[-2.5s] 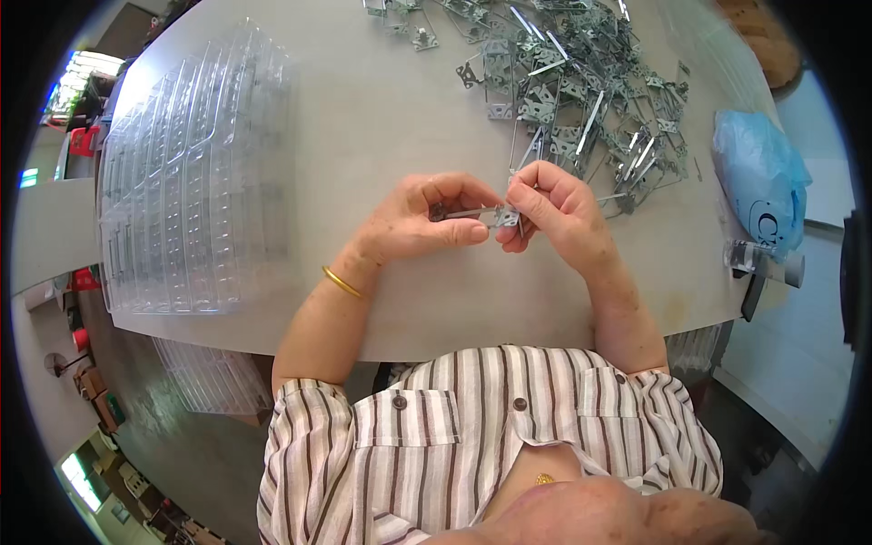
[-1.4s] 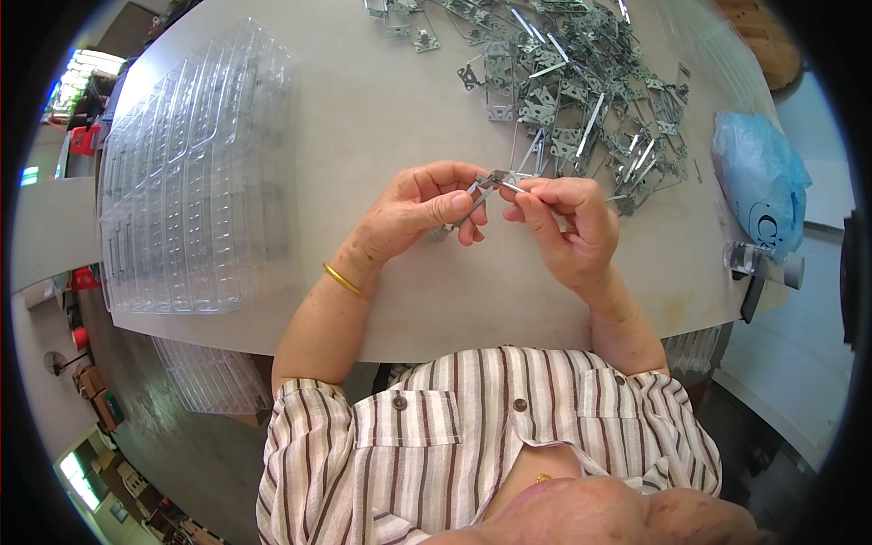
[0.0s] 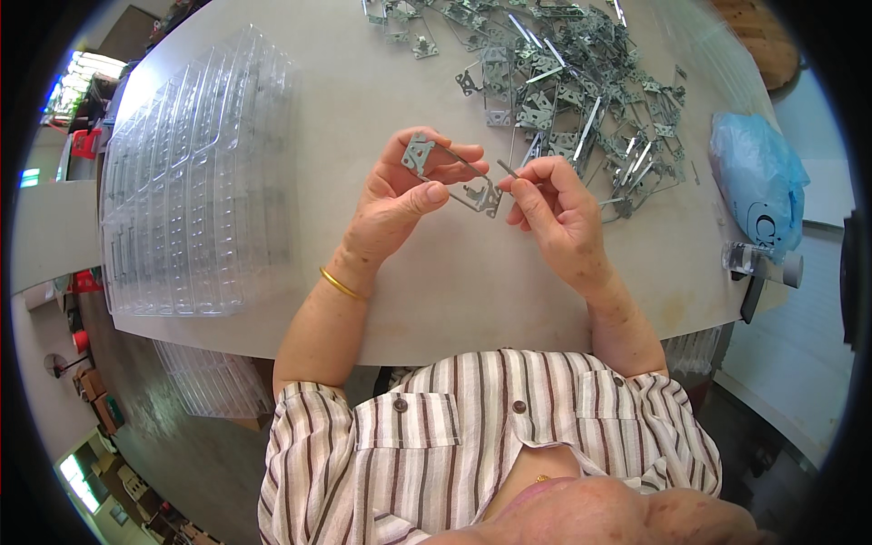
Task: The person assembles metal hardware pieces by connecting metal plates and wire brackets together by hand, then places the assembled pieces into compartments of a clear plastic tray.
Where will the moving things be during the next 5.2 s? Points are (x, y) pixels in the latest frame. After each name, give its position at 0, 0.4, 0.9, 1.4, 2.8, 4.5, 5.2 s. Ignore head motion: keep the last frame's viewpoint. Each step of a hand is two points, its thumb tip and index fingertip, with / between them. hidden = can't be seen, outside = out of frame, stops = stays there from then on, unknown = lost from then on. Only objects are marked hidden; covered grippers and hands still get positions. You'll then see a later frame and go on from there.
metal bracket with end plates: (452, 174) (471, 179) (471, 200) (470, 181) (488, 218) (485, 211) (474, 190)
small metal pin tool: (510, 170) (520, 161) (515, 182) (519, 169) (528, 198) (532, 212) (525, 179)
left hand: (440, 186)/(449, 139) (462, 209)/(457, 147) (444, 170)/(462, 191) (445, 168)/(460, 183) (483, 234)/(479, 235) (465, 211)/(467, 224) (452, 184)/(466, 200)
right hand: (520, 186)/(522, 183) (529, 175)/(530, 172) (523, 192)/(532, 181) (531, 181)/(536, 177) (529, 178)/(525, 184) (530, 177)/(517, 192) (532, 187)/(545, 181)

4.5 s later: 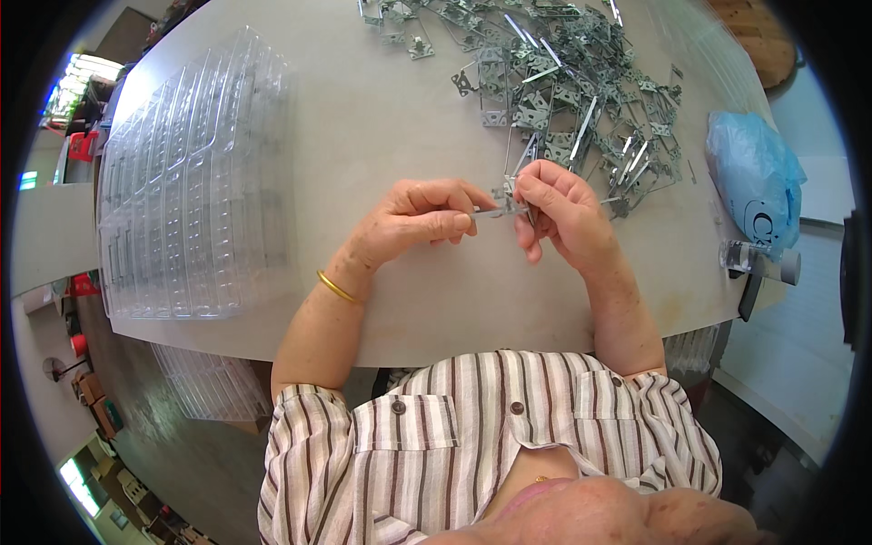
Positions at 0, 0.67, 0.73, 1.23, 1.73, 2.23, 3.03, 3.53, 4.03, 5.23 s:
metal bracket with end plates: (482, 211) (471, 190) (470, 190) (466, 185) (474, 191) (462, 183) (442, 190) (465, 224) stops
small metal pin tool: (529, 211) (522, 179) (520, 180) (521, 194) (523, 176) (506, 189) (498, 187) (501, 183) (504, 189) hidden
left hand: (462, 211)/(464, 224) (449, 184)/(463, 200) (448, 186)/(463, 201) (451, 186)/(466, 197) (451, 188)/(472, 187) (456, 210)/(471, 148) (427, 168)/(464, 152) (465, 207)/(492, 191) (474, 213)/(488, 194) (486, 234)/(486, 204)
right hand: (527, 176)/(514, 192) (529, 186)/(542, 180) (524, 189)/(539, 182) (518, 199)/(535, 193) (519, 188)/(529, 183) (527, 171)/(525, 178) (516, 190)/(515, 196) (516, 195)/(523, 189) (514, 202)/(523, 190) (504, 204)/(496, 206)

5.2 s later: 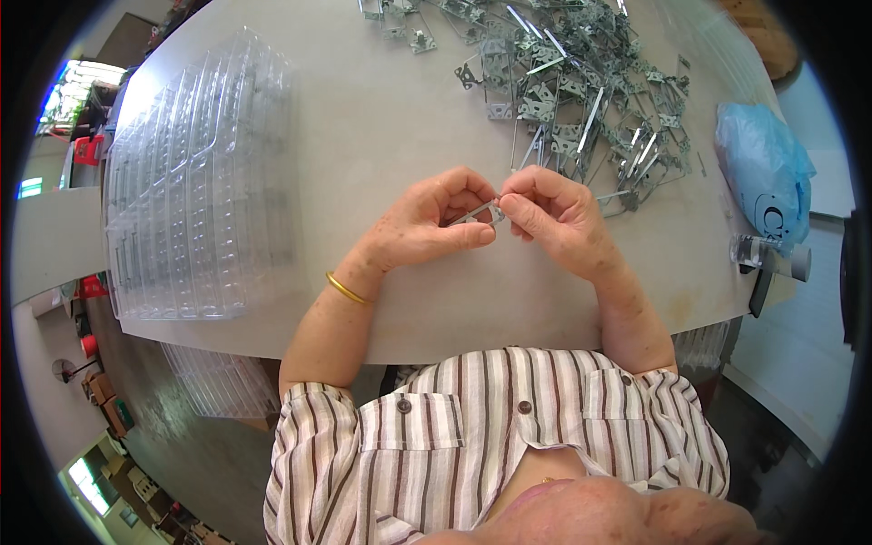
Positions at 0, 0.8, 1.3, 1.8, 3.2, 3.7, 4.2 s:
metal bracket with end plates: (474, 215) (458, 205) (457, 200) (473, 204) (464, 217) (472, 191) (486, 193)
small metal pin tool: hidden (514, 170) (500, 178) (501, 183) (514, 195) hidden hidden
left hand: (492, 230)/(492, 198) (469, 201)/(488, 186) (462, 192)/(480, 175) (482, 216)/(492, 193) (468, 196)/(491, 189) (483, 206)/(485, 171) (487, 196)/(490, 176)
right hand: (509, 199)/(502, 201) (527, 179)/(521, 177) (514, 192)/(507, 186) (516, 188)/(507, 176) (512, 199)/(533, 192) (549, 179)/(558, 170) (522, 193)/(517, 182)

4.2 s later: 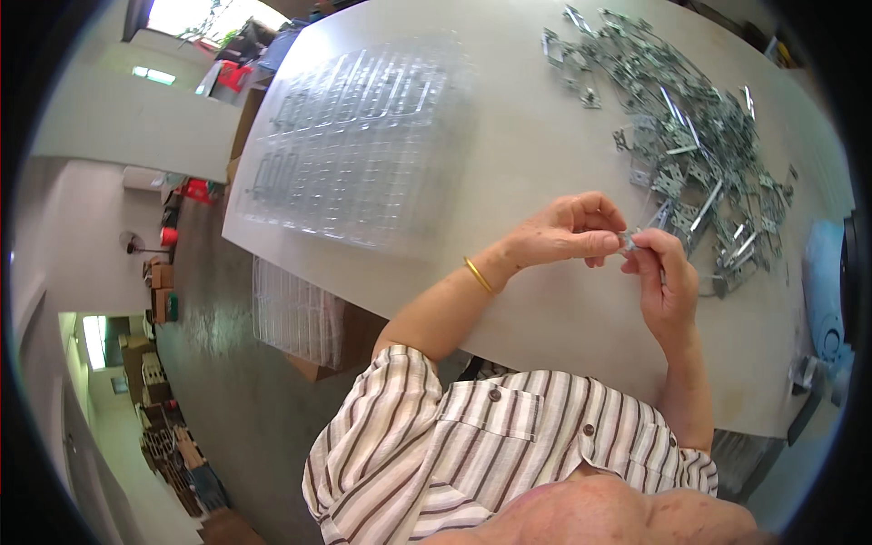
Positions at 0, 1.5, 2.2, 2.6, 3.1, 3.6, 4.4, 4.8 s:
metal bracket with end plates: (613, 238) (349, 226) (297, 103) (305, 99) (305, 98) (312, 99) hidden hidden
left hand: (614, 241)/(619, 227) (349, 202)/(348, 206) (294, 95)/(294, 105) (303, 96)/(305, 106) (302, 99)/(300, 106) (308, 103)/(305, 109) (496, 172)/(495, 168) (612, 148)/(604, 147)
right hand: (641, 247)/(640, 236) (596, 261)/(594, 253) (598, 256)/(597, 250) (596, 260)/(595, 252) (593, 264)/(593, 255) (591, 263)/(591, 254) (574, 279)/(575, 268) (554, 301)/(557, 294)

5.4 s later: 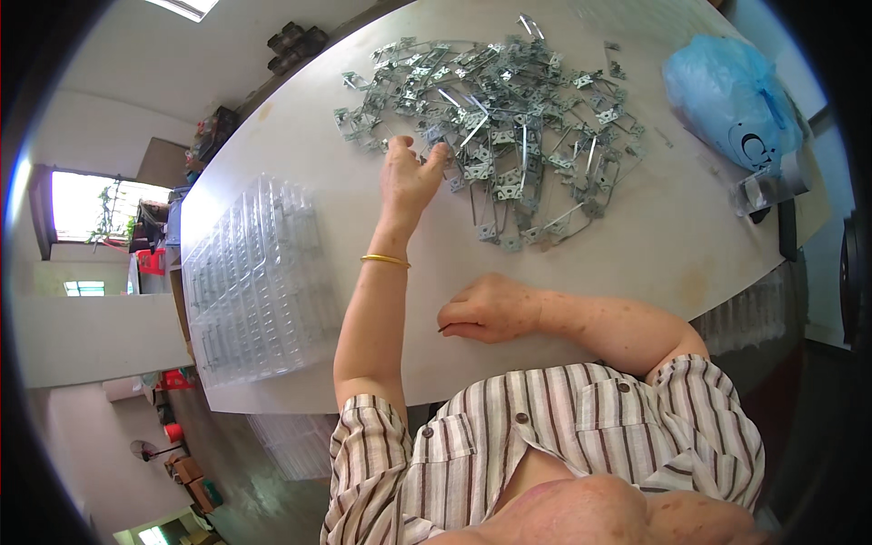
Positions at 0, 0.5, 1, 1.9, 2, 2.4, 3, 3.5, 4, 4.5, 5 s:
small metal pin tool: hidden hidden hidden (453, 271) (451, 269) (451, 280) (469, 262) (468, 247) (472, 240) (462, 237) (462, 235)
metal bracket with end plates: (447, 158) (440, 163) (441, 164) (428, 256) (425, 260) (435, 270) (447, 259) (417, 255) (439, 272) (434, 274) (448, 246)
left hand: (442, 145)/(409, 144) (436, 127)/(418, 141) (432, 133)/(416, 140) (415, 213)/(412, 214) (421, 222)/(412, 222) (442, 237)/(424, 229) (426, 238)/(450, 238) (405, 233)/(421, 240) (436, 244)/(451, 263) (437, 251)/(454, 262) (459, 258)/(452, 259)
right hand: (450, 335)/(453, 327) (451, 334)/(453, 325) (451, 334)/(453, 324) (452, 286)/(454, 277) (454, 281)/(456, 273) (460, 289)/(459, 281) (468, 277)/(464, 272) (469, 256)/(470, 250) (478, 247)/(483, 230) (473, 249)/(478, 238) (472, 244)/(468, 224)

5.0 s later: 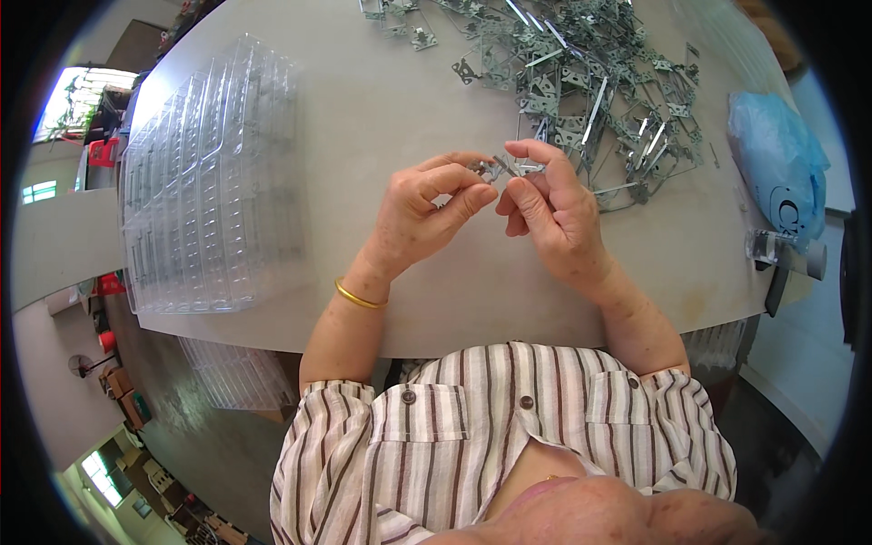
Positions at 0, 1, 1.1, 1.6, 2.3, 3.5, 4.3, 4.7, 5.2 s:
small metal pin tool: (505, 166) (527, 193) (532, 167) (517, 166) (504, 165) (519, 179) (482, 227) (497, 202) (531, 183)
metal bracket with end plates: (488, 174) (498, 210) (485, 178) (464, 195) (496, 186) (477, 201) (459, 166) (454, 164) (468, 157)
left hand: (492, 192)/(480, 191) (499, 226)/(483, 222) (487, 190)/(479, 203) (461, 161)/(466, 191) (486, 209)/(474, 212) (479, 185)/(482, 200) (427, 157)/(447, 169) (416, 163)/(454, 181) (388, 165)/(486, 174)
right hand: (517, 181)/(514, 156) (530, 175)/(534, 172) (548, 164)/(550, 160) (526, 180)/(541, 176) (522, 182)/(511, 172) (521, 194)/(537, 184) (491, 210)/(504, 209) (502, 203)/(518, 198) (544, 180)/(560, 174)

